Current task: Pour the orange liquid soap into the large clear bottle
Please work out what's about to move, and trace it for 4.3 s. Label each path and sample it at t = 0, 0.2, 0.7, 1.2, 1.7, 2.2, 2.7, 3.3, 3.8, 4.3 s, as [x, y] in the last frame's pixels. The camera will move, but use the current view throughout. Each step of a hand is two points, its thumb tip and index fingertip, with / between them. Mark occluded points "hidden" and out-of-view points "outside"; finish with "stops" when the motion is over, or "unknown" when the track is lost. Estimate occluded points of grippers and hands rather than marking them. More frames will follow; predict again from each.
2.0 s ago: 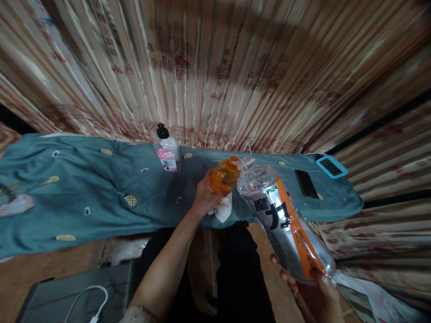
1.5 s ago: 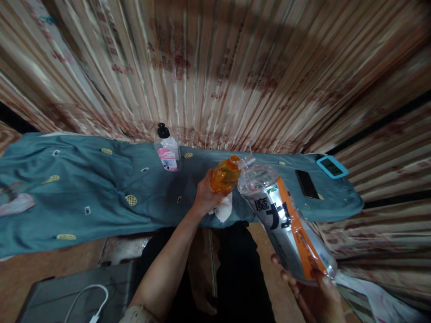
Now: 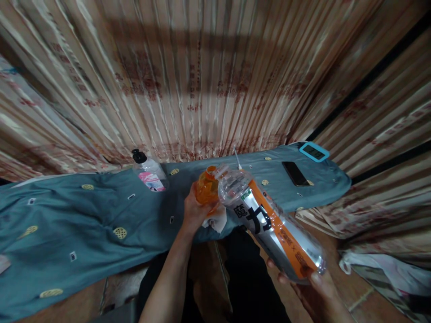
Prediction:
right hand: [305, 265]/[286, 235] [306, 263]/[284, 240] [305, 265]/[287, 246] [305, 266]/[290, 243] [306, 269]/[286, 246] [306, 268]/[287, 246] [307, 269]/[288, 246] [305, 268]/[286, 246] [306, 268]/[289, 245] [306, 266]/[288, 240]

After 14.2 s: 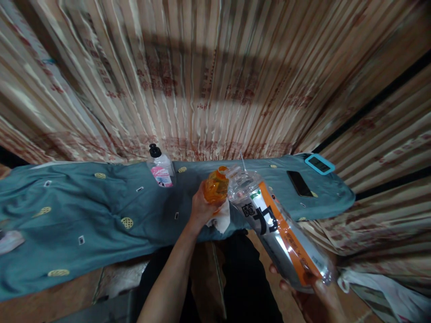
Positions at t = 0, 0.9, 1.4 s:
large clear bottle with silver and orange label: [277, 230] [268, 222] [268, 221]
left hand: [224, 200]/[213, 184] [224, 200]/[210, 178] [220, 192]/[211, 176]
right hand: [310, 271]/[291, 248] [299, 254]/[282, 245] [302, 251]/[282, 243]

